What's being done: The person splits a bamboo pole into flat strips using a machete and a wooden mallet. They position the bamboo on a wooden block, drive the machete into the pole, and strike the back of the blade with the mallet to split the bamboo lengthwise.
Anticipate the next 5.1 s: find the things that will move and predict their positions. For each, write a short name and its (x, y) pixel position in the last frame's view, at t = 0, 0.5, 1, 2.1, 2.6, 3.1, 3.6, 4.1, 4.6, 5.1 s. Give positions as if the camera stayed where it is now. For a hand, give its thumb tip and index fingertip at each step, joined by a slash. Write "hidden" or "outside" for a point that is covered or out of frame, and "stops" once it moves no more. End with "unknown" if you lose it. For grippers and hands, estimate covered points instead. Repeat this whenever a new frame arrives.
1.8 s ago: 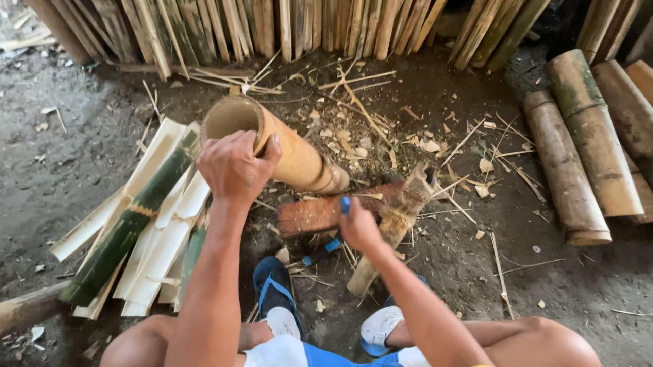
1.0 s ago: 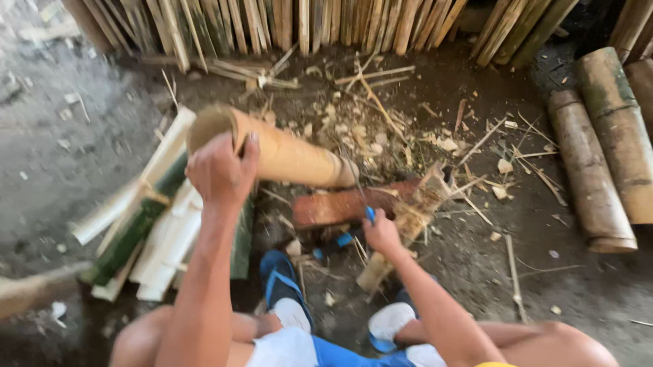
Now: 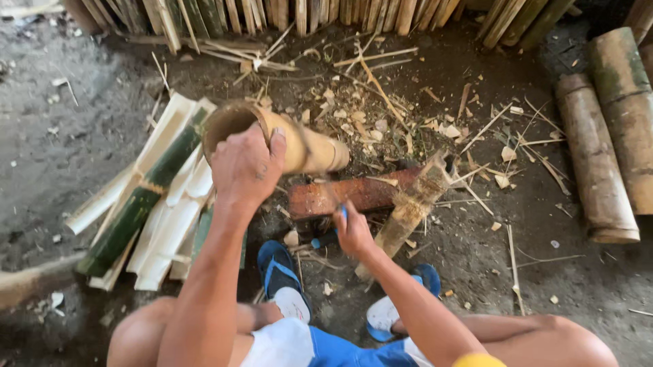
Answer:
tan hollow bamboo pole: (291, 146) (279, 158) (278, 163) (281, 147) (274, 148) (274, 154) (291, 156) (289, 158) (292, 154) (286, 152)
machete with blue handle: (337, 199) (313, 172) (366, 197) (330, 192) (333, 191) (356, 195) (327, 182) (365, 194) (349, 196) (313, 173)
left hand: (280, 135)/(264, 138) (257, 133)/(243, 144) (246, 134)/(234, 145) (273, 140)/(256, 152) (253, 133)/(235, 146) (255, 139)/(238, 149) (282, 160)/(265, 163) (273, 151)/(259, 152) (277, 142)/(262, 151) (265, 135)/(252, 149)
right hand: (339, 211)/(340, 211) (333, 218)/(339, 213) (368, 214)/(366, 214) (337, 206)/(340, 208) (338, 201)/(339, 203) (361, 207)/(364, 217) (345, 215)/(347, 211) (372, 204)/(372, 212) (350, 208)/(351, 218) (334, 208)/(337, 211)

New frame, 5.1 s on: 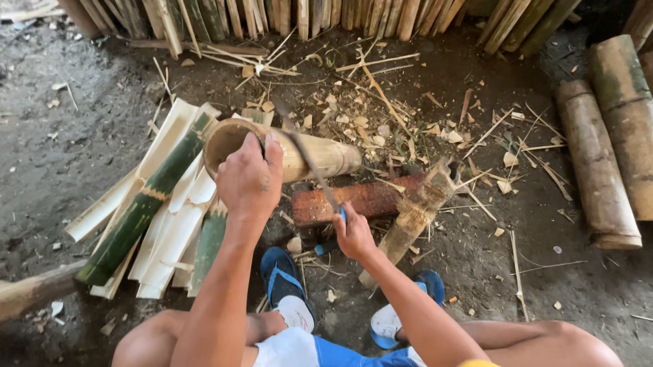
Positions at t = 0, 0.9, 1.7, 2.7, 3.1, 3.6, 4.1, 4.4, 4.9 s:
tan hollow bamboo pole: (293, 156) (285, 157) (316, 160) (304, 158) (297, 155) (303, 150) (296, 153) (288, 153) (297, 160)
machete with blue handle: (318, 175) (356, 201) (334, 173) (341, 188) (366, 201) (326, 169) (317, 173) (335, 188) (358, 188)
left hand: (272, 139)/(259, 153) (255, 125)/(244, 137) (310, 160)/(287, 164) (290, 138)/(268, 150) (302, 165)/(274, 153) (297, 148)/(274, 149) (285, 143)/(257, 141) (272, 139)/(240, 129) (294, 170)/(267, 158)
right hand: (340, 211)/(342, 213) (359, 210)/(360, 217) (357, 214)/(358, 217) (347, 212)/(349, 214) (369, 218)/(368, 232) (345, 206)/(346, 208) (335, 207)/(339, 209) (341, 205)/(347, 211) (362, 204)/(364, 216)

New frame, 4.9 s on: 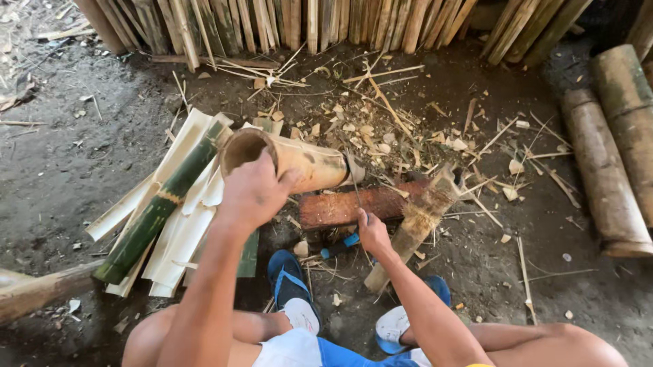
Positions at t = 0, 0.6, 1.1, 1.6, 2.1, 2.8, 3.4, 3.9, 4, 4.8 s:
tan hollow bamboo pole: (296, 163) (299, 155) (294, 153) (292, 154) (291, 151) (286, 148) (295, 144) (377, 115) (380, 111) (360, 120)
machete with blue handle: (357, 194) (344, 182) (328, 170) (321, 186) (330, 189) (340, 199) (361, 195) (398, 180) (406, 176) (392, 178)
left hand: (293, 172)/(268, 162) (293, 153)/(274, 145) (280, 147)/(266, 143) (280, 144)/(259, 151) (277, 134)/(258, 146) (278, 147)/(252, 137) (285, 128)/(264, 129) (365, 117)/(359, 95) (371, 103)/(362, 89) (363, 91)/(362, 83)
right hand: (361, 208)/(364, 221) (359, 211)/(361, 208) (348, 201)/(351, 205) (337, 213)/(338, 223) (337, 208)/(338, 213) (344, 210)/(347, 221) (357, 206)/(352, 224) (402, 217)/(393, 224) (413, 222)/(401, 225) (405, 242)/(388, 242)

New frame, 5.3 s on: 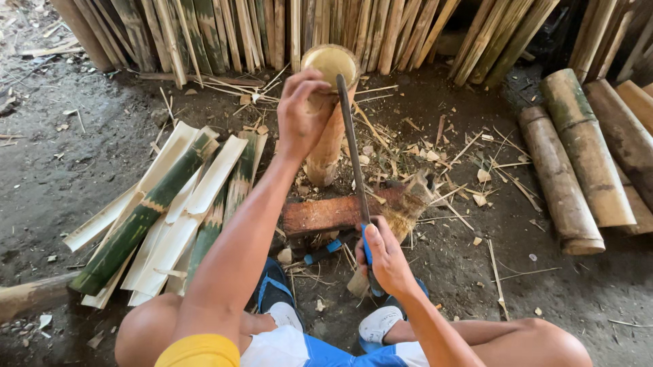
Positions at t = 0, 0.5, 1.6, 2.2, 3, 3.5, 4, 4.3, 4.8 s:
tan hollow bamboo pole: (329, 118) (353, 88) stops
machete with blue handle: (358, 178) (355, 175) (342, 168) (337, 186) (310, 174) (315, 185) (310, 186) (317, 186) (315, 189)
worn bamboo club mallet: (400, 219) (400, 219) (413, 41) (333, 70) (332, 102) (328, 124) (353, 121) (479, 48) (359, 126)
left hand: (338, 95)/(328, 88) (358, 213)/(371, 220) (348, 202)/(362, 219) (353, 215)/(354, 227) (310, 193)/(301, 192) (317, 196)/(307, 195) (306, 199)/(296, 196) (308, 209)/(298, 200) (306, 213)/(298, 208)
right hand: (370, 227)/(362, 231) (367, 226)/(383, 217) (410, 121)/(467, 53) (391, 151)/(396, 75) (356, 165)/(377, 108) (369, 177)/(371, 131) (365, 173)/(392, 139) (432, 91)/(504, 47) (364, 184)/(399, 146)

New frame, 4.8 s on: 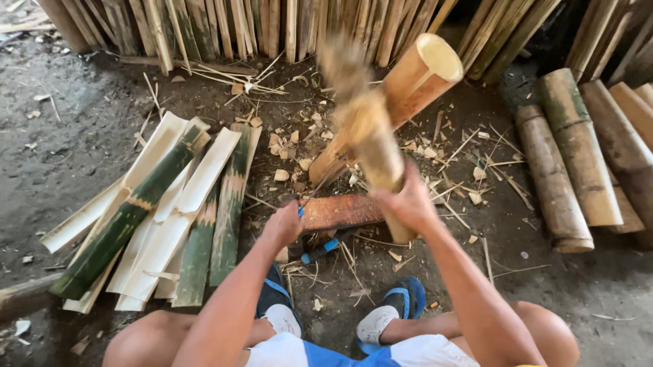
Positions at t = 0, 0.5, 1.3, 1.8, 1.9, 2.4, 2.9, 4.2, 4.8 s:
tan hollow bamboo pole: (396, 102) (396, 102) (396, 102) (396, 102) (396, 102) (396, 102) (396, 102) (396, 102) (364, 152)
machete with blue handle: (314, 192) (302, 209) (290, 220) (302, 204) (296, 210) (299, 197) (277, 208) (282, 209) (318, 183)
worn bamboo club mallet: (369, 133) (337, 159) (329, 170) (474, 87) (366, 151) (392, 98) (325, 170) (367, 228) (371, 238)
left hand: (304, 217)/(296, 211) (298, 223)/(295, 215) (292, 223)/(290, 210) (295, 225)/(289, 211) (292, 224)/(288, 215) (292, 217)/(284, 211) (271, 216)/(270, 215) (269, 214)/(269, 214) (321, 172)/(323, 179)
right hand: (372, 194)/(408, 155) (354, 215)/(377, 181) (342, 223)/(368, 190) (374, 176)/(400, 140) (351, 206)/(374, 178) (387, 165)/(414, 131) (332, 211)/(349, 201) (384, 234)/(395, 204) (347, 176)/(366, 181)

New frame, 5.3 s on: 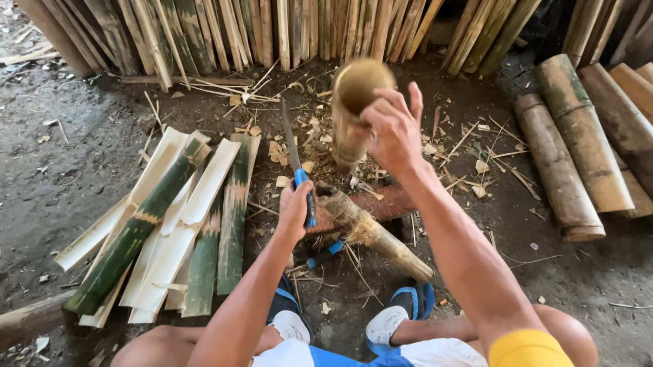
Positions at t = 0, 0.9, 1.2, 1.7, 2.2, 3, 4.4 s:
tan hollow bamboo pole: (354, 114) (342, 123) (335, 123) (337, 123) (333, 113) stops
machete with blue handle: (295, 161) (318, 171) (344, 172) (348, 169) (341, 159) (339, 153) (317, 198)
worn bamboo club mallet: (371, 232) (371, 232) (371, 232) (371, 232) (371, 232) (480, 84) (324, 152)
left hand: (310, 184)/(309, 185) (328, 227)/(334, 213) (344, 247)/(348, 232) (347, 248)/(350, 231) (342, 236)/(348, 228) (340, 226)/(349, 222) (312, 223)/(306, 221)
right hand: (354, 127)/(365, 122) (351, 88)/(349, 67) (365, 73)/(354, 52) (362, 80)/(351, 60) (390, 170)/(394, 160) (444, 164)/(479, 127) (360, 209)/(371, 154)

